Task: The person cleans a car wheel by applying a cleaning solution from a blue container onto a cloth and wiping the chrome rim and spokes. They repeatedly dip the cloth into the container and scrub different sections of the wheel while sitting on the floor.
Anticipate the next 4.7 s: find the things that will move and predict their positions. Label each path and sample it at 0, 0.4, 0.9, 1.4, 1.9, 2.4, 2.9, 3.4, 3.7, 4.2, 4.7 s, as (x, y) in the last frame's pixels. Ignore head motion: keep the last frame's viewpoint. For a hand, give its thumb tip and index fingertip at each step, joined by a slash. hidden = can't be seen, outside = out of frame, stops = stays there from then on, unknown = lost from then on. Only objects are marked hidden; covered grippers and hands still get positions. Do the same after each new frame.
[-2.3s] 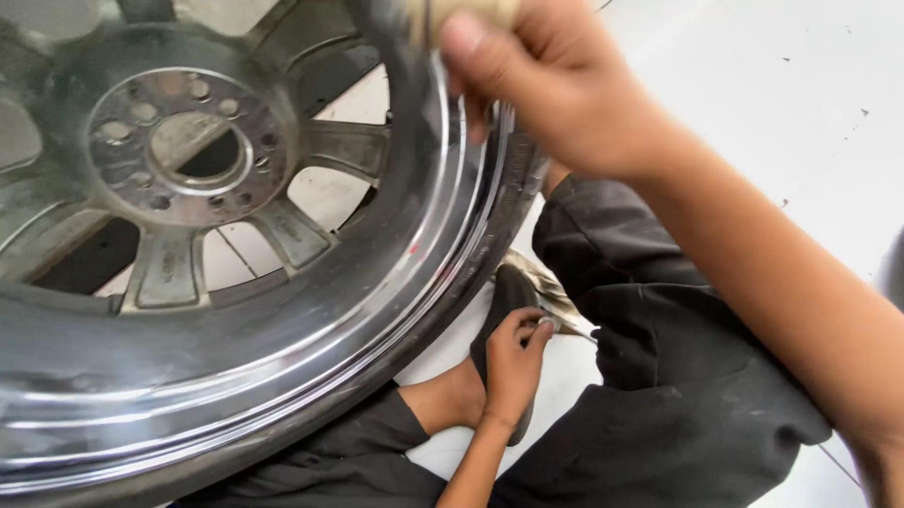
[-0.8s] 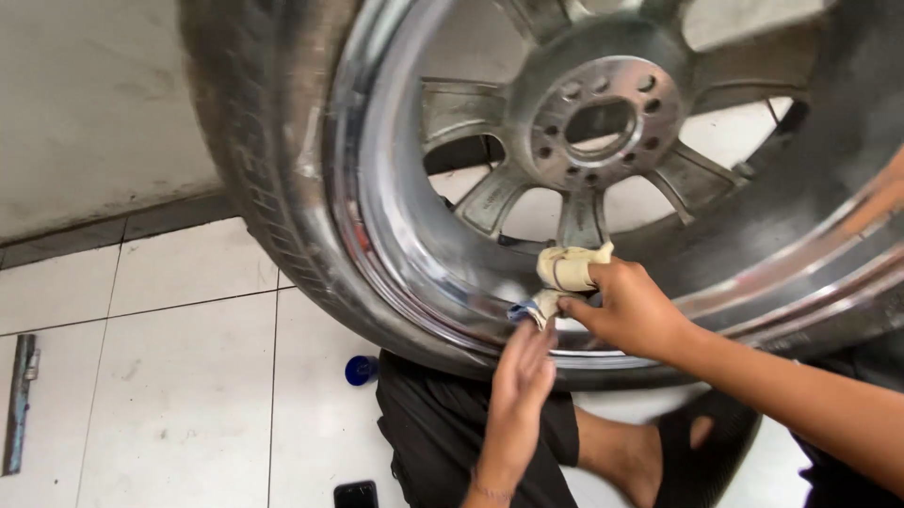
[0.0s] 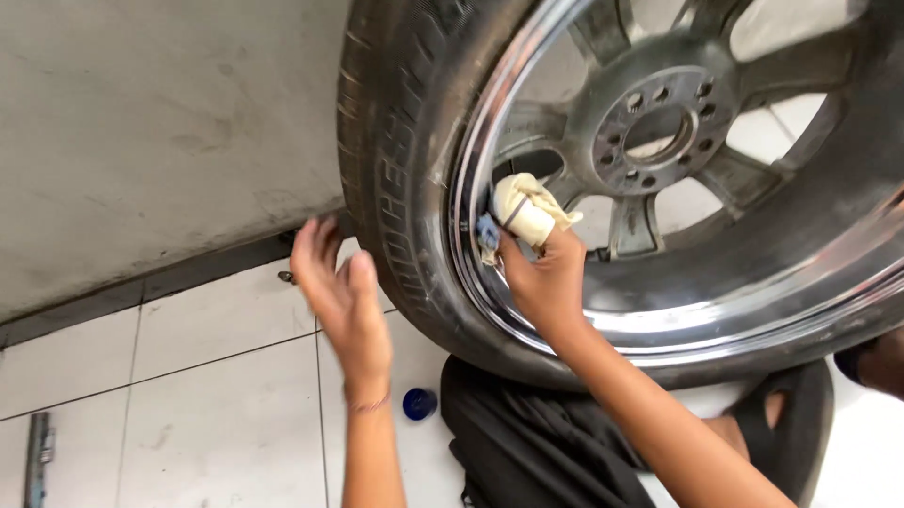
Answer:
car wheel with chrome rim and black tire: (657, 130) (658, 123) (669, 112) (663, 127) (668, 109) (662, 119) (660, 118) (670, 130) (666, 130) (661, 122) (665, 132)
dirty cream and blue polishing rag: (490, 237) (522, 282) (504, 132) (482, 102) (506, 269) (508, 85) (471, 132) (532, 222) (500, 134) (499, 107) (501, 119)
left hand: (368, 258)/(328, 226) (406, 192)/(349, 169) (417, 177)/(360, 159) (396, 174)/(353, 161) (391, 163)/(348, 154) (383, 187)/(350, 173) (377, 186)/(347, 170) (385, 182)/(356, 166) (384, 185)/(355, 167) (387, 190)/(358, 173) (392, 190)/(365, 175)
right hand: (501, 239)/(501, 217) (531, 275)/(529, 254) (517, 143)/(520, 122) (492, 103)/(489, 75) (512, 241)/(497, 227) (511, 96)/(511, 85) (474, 166)/(471, 157) (537, 228)/(543, 209) (514, 161)/(519, 148) (502, 143)/(508, 130) (515, 144)/(516, 125)

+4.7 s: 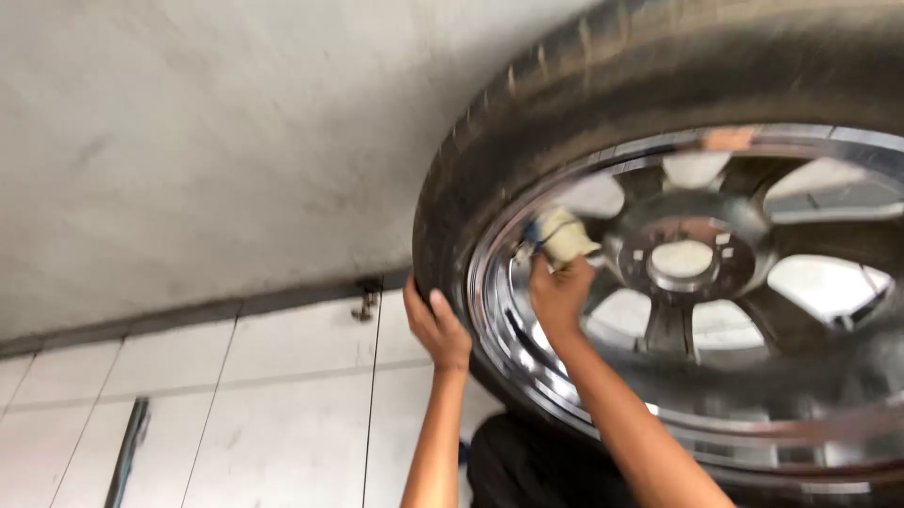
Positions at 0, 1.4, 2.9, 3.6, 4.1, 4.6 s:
car wheel with chrome rim and black tire: (685, 254) (662, 252) (658, 255) (654, 257) (656, 265) (649, 259)
dirty cream and blue polishing rag: (530, 237) (634, 356) (612, 377) (548, 409) (500, 420) (493, 375)
right hand: (540, 258)/(541, 243) (656, 364)/(656, 352) (620, 378)/(614, 356) (562, 397)/(547, 385) (526, 415)/(511, 401) (515, 364)/(510, 357)

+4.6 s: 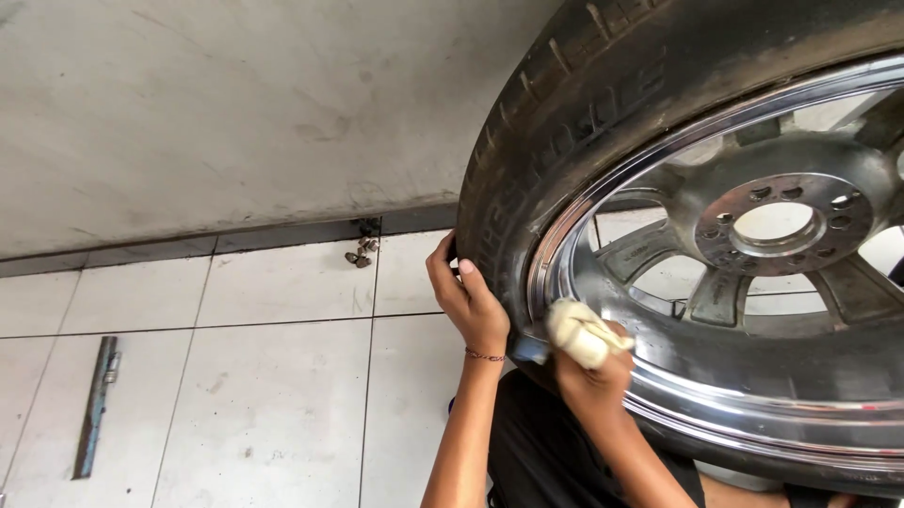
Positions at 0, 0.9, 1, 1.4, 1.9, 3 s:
car wheel with chrome rim and black tire: (770, 223) (790, 227) (796, 219) (786, 222) (803, 216) (775, 220)
dirty cream and blue polishing rag: (533, 349) (610, 415) (630, 420) (564, 202) (539, 333) (805, 458)
right hand: (558, 337)/(557, 329) (625, 406)/(623, 386) (641, 412)/(639, 390) (589, 204)/(607, 193) (561, 321)/(563, 307) (835, 472)/(802, 433)

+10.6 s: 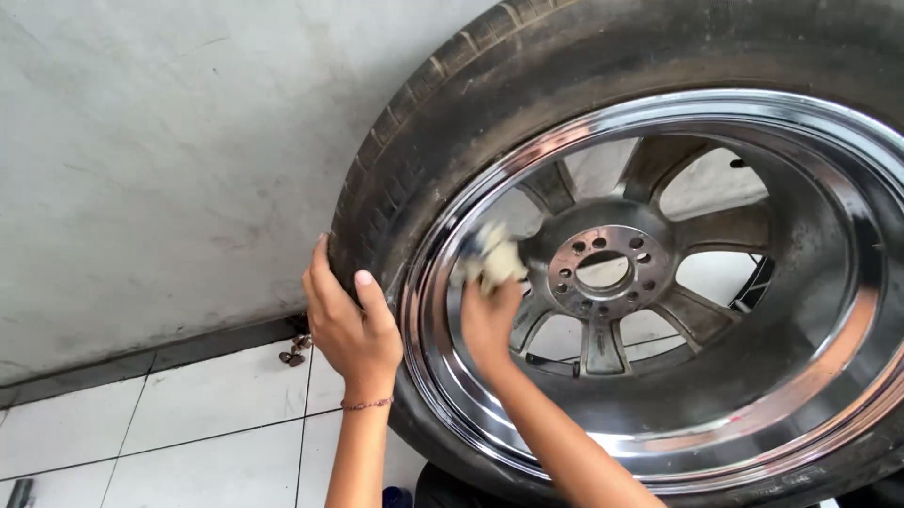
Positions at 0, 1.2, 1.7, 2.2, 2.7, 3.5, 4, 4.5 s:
car wheel with chrome rim and black tire: (614, 265) (605, 273) (614, 269) (562, 274) (568, 282) (568, 282) (574, 268) (567, 276)
dirty cream and blue polishing rag: (473, 257) (421, 310) (424, 357) (605, 448) (680, 427) (597, 210) (680, 164) (678, 171)
left hand: (359, 269)/(321, 238) (356, 267)/(320, 235) (356, 263)/(317, 231) (368, 296)/(316, 258) (620, 457)/(599, 408) (601, 202)/(586, 189) (688, 161)/(684, 158) (682, 177)/(687, 174)
right hand: (476, 271)/(481, 253) (448, 292)/(441, 272) (452, 343)/(438, 324) (636, 452)/(594, 424) (704, 425)/(699, 405) outside (877, 236)/outside (879, 258)/outside

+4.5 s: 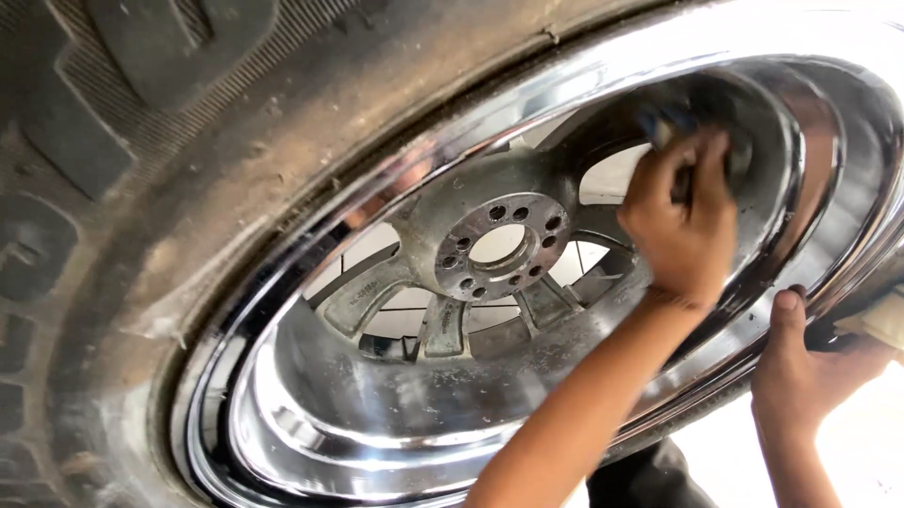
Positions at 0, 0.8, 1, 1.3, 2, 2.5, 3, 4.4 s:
car wheel with chrome rim and black tire: (497, 246) (491, 249) (485, 245) (490, 252) (503, 254) (500, 241) (521, 246) (574, 234)
dirty cream and blue polishing rag: (689, 134) (664, 193) (664, 114) (656, 247) (608, 300) (661, 84) (672, 262) outside
left hand: (694, 146)/(695, 144) (674, 195)/(676, 183) (699, 120)/(699, 117) (664, 261)/(672, 249) (624, 312)/(630, 301) (637, 76)/(648, 70) (684, 263)/(688, 249) outside
right hand: (780, 303)/(885, 304) (756, 293)/(854, 289) (755, 290)/(849, 287) (758, 290)/(853, 280) (750, 279)/(857, 272) (744, 283)/(830, 273) (755, 273)/(846, 259) (793, 273)/(854, 262)

